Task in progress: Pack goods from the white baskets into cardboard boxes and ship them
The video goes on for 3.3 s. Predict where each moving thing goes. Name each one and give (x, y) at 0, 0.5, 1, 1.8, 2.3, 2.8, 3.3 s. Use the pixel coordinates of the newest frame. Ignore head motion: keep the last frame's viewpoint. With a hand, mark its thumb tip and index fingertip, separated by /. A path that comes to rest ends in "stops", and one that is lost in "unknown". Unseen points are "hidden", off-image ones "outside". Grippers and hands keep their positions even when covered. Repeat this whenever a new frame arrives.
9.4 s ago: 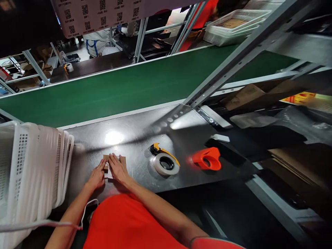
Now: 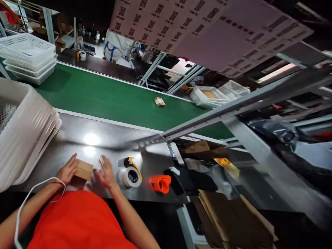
small brown cardboard box: (82, 171) (83, 171) (77, 176) (79, 176) (83, 175) (81, 172) (78, 169)
yellow tape dispenser with clear tape roll: (130, 174) (120, 174) (82, 173) (83, 171) (85, 170) (77, 165) (82, 166)
left hand: (73, 168)/(78, 160) (76, 169)/(81, 161) (76, 168)/(80, 161) (71, 159)/(73, 165) (74, 161)/(77, 166) unknown
right hand: (99, 168)/(100, 159) (124, 172)/(126, 167) (95, 176)/(85, 170) (93, 179)/(85, 167) (91, 174)/(88, 165) (78, 173)/(79, 165) (91, 179)/(88, 169)

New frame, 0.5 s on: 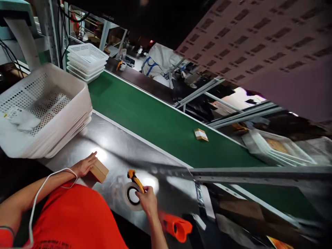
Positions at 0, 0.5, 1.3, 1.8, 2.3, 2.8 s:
yellow tape dispenser with clear tape roll: (134, 190) (101, 171) (101, 170) (103, 170) (98, 162) (102, 165)
left hand: (92, 165)/(98, 159) (94, 164)/(98, 159) (91, 154)/(91, 160) (92, 158)/(93, 163) unknown
right hand: (137, 191)/(141, 187) (110, 179)/(103, 169) (107, 182)/(102, 168) (107, 176)/(105, 166) (96, 170)/(98, 163) (106, 180)/(105, 170)

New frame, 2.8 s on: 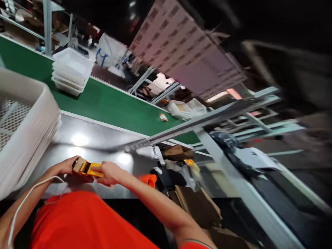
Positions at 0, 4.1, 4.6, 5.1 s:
small brown cardboard box: (80, 173) hidden hidden (77, 167)
yellow tape dispenser with clear tape roll: (88, 169) hidden hidden (100, 167)
small white packet of goods: outside outside outside (84, 166)
right hand: (96, 182)/(91, 173) (39, 152)/(30, 150) outside (90, 167)/(85, 162)

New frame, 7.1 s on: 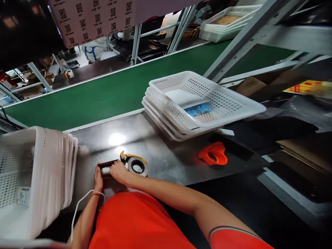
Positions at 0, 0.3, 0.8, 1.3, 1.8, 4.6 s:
small brown cardboard box: (107, 170) (109, 169) (109, 168) (110, 171) (114, 177) (114, 186)
yellow tape dispenser with clear tape roll: (135, 165) (135, 165) (135, 165) (135, 165) (132, 167) (126, 180)
left hand: (97, 164)/(100, 162) (98, 166)/(98, 166) (114, 172)/(112, 171) (112, 171)/(110, 166) (113, 182)/(111, 170) (108, 170)/(110, 175)
right hand: (112, 169)/(112, 172) (117, 167)/(114, 161) (116, 173)/(114, 169) (115, 172)/(109, 161) (132, 166)/(128, 157) (131, 186)/(123, 178)

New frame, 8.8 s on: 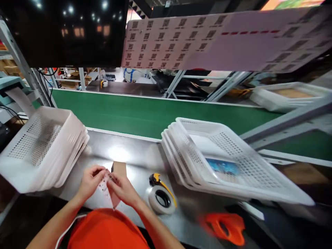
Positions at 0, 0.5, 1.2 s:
left hand: (105, 171)/(105, 169) (107, 176)/(109, 178) (110, 180)/(108, 186)

